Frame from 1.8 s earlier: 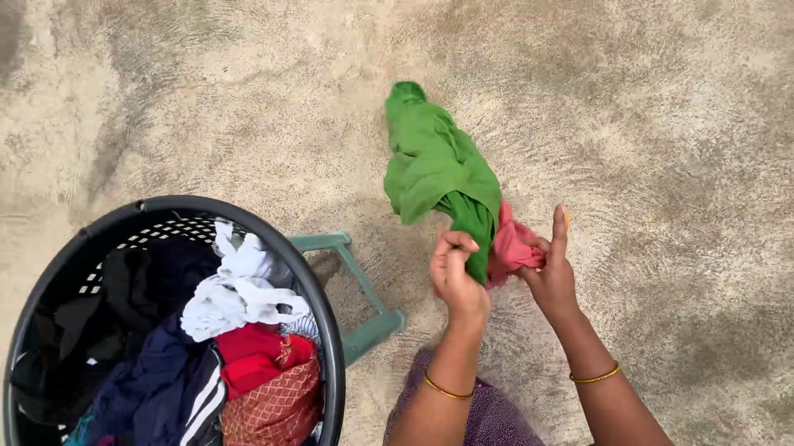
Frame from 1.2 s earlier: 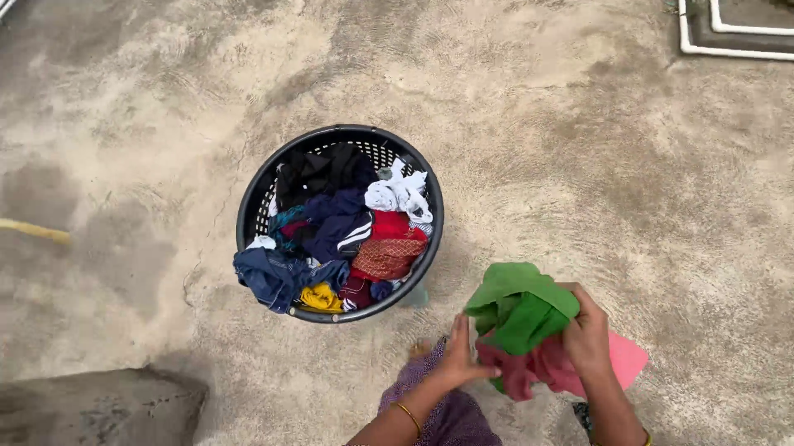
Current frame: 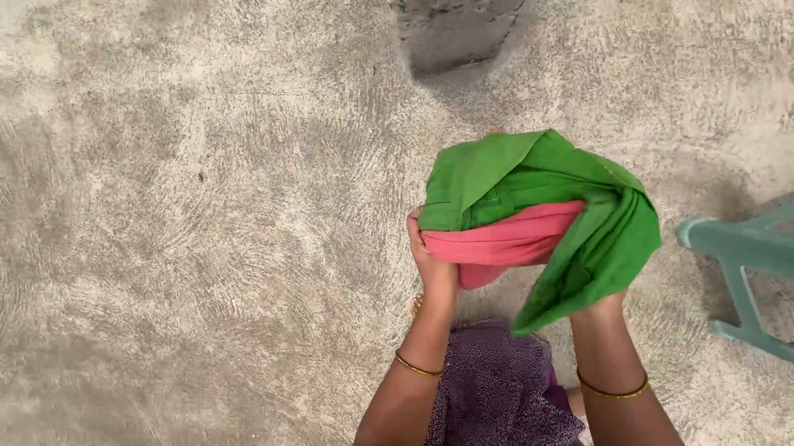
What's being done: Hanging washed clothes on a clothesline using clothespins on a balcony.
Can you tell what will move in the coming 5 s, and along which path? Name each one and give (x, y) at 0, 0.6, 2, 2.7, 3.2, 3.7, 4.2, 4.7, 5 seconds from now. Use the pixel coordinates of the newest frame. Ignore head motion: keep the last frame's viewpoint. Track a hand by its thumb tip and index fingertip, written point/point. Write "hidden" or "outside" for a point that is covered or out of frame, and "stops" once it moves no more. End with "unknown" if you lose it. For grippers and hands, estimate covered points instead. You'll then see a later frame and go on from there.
green garment: (546, 198) (350, 88) outside outside outside outside outside stops
pink garment: (502, 240) (338, 150) outside outside outside outside outside outside outside
left hand: (447, 220)/(433, 210) (205, 158)/(179, 153) outside outside outside outside outside outside outside
right hand: (594, 222)/(581, 206) (287, 64)/(290, 47) outside outside outside outside outside outside outside

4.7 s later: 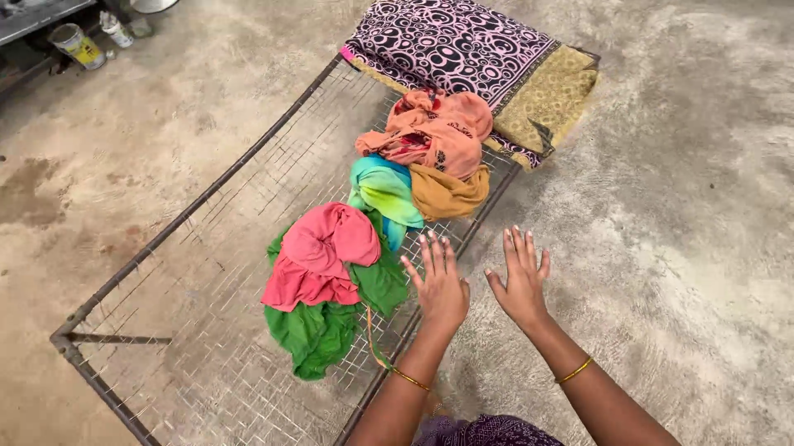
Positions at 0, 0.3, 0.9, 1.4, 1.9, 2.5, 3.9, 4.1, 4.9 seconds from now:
left hand: (462, 283)/(440, 241) (669, 349)/(681, 294) outside outside outside outside unknown
right hand: (487, 275)/(507, 234) (700, 350)/(763, 323) outside outside unknown

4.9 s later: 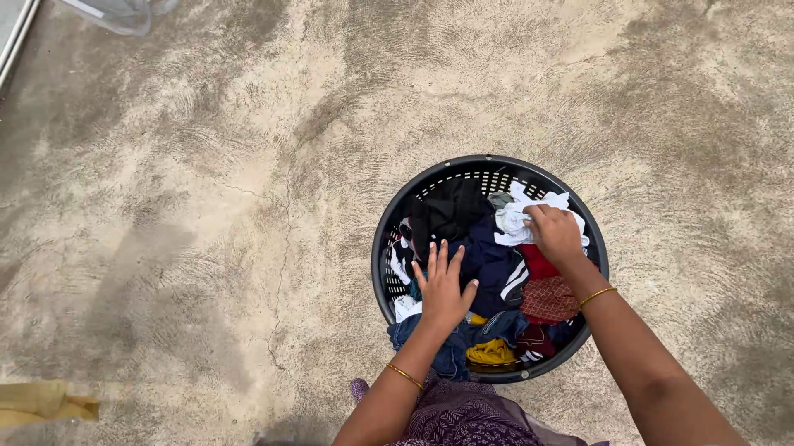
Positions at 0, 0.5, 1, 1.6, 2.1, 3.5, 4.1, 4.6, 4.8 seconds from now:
white sleeveless undershirt: (524, 221) (429, 239) (270, 188) (220, 123) (194, 74) outside outside outside outside
left hand: (475, 284)/(460, 248) (391, 229)/(391, 213) (189, 180)/(209, 176) (269, 168)/(252, 139) (163, 80)/(169, 82) outside outside outside outside
right hand: (524, 225)/(526, 215) (485, 186)/(477, 180) (367, 112)/(361, 114) (195, 70)/(191, 52) (222, 15)/outside outside outside outside outside

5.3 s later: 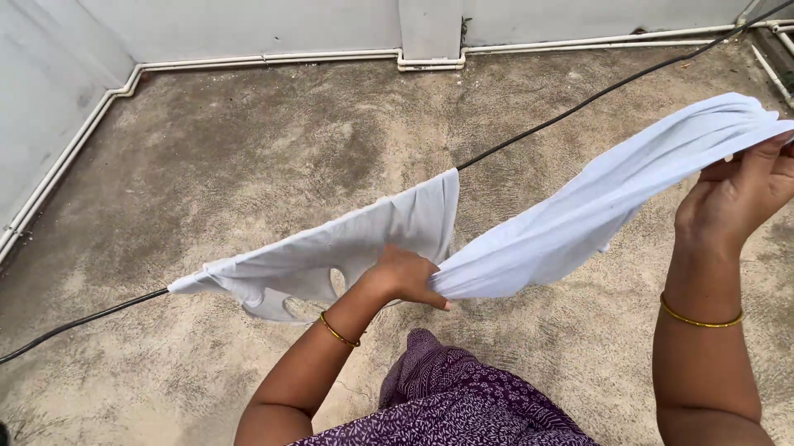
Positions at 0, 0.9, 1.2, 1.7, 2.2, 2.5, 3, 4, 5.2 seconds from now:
white sleeveless undershirt: (589, 204) (532, 100) (507, 44) (491, 130) (544, 208) (566, 160) (583, 120) (544, 156) (544, 156)
left hand: (447, 312)/(423, 286) (455, 57)/outside (433, 27)/outside (476, 86)/(452, 92) (552, 132)/(532, 134) (569, 147)/(550, 128) (573, 98)/(559, 95) (470, 80)/(463, 76) (572, 206)/(574, 163)
right hand: (775, 134)/(754, 127) outside outside (543, 39)/(537, 38) (624, 118)/(620, 119) (655, 85)/(650, 92) (648, 49)/(665, 54) (492, 142)/(511, 131) (585, 201)/(600, 178)

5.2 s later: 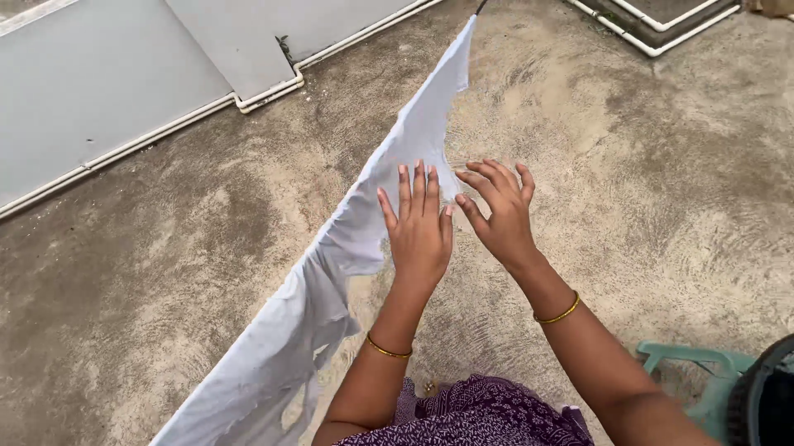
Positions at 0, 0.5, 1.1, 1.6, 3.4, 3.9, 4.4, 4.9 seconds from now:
white sleeveless undershirt: hidden outside outside outside (708, 135) (615, 105) (643, 88) (598, 58)
left hand: (450, 210)/(431, 172) outside outside outside outside (537, 111)/(537, 127) (632, 69)/(610, 70) (532, 58)/(500, 61)
right hand: (458, 200)/(459, 174) outside outside outside (646, 164)/(630, 168) (694, 89)/(649, 78) (660, 59)/(646, 50) outside

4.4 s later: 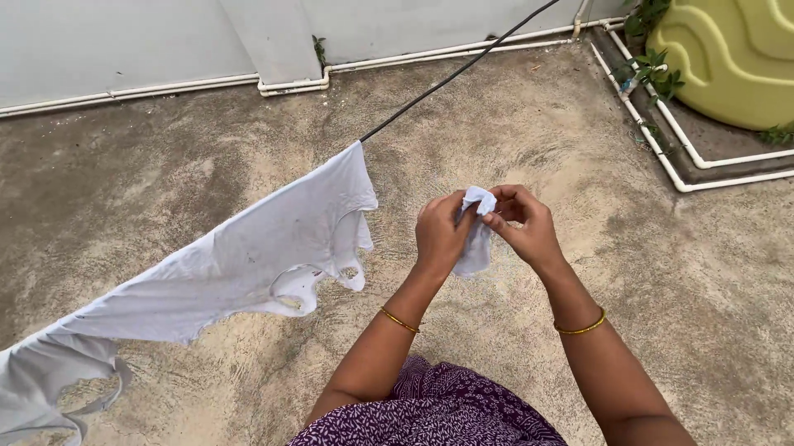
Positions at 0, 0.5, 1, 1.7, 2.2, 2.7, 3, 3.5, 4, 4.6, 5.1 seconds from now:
white sleeveless undershirt: (474, 232) (459, 195) (421, 151) (387, 50) (411, 125) (414, 131) (423, 107) (441, 97) (434, 117) stops
left hand: (480, 207)/(469, 197) (409, 156)/(382, 147) (350, 109)/(331, 100) (262, 8)/(238, 8) (338, 122)/(331, 145) (349, 122)/(338, 124) (404, 103)/(391, 83) (381, 90)/(375, 95) (312, 90)/(315, 95) (290, 116)/(303, 115) (296, 125)/(309, 118)
right hand: (493, 211)/(495, 194) (510, 144)/(523, 108) (514, 109)/(516, 97) outside (376, 98)/(376, 96) (434, 36)/(437, 35) (460, 78)/(471, 64) (460, 1)/(464, 0) (370, 92)/(368, 86) (329, 132)/(329, 125) (336, 151)/(334, 141)

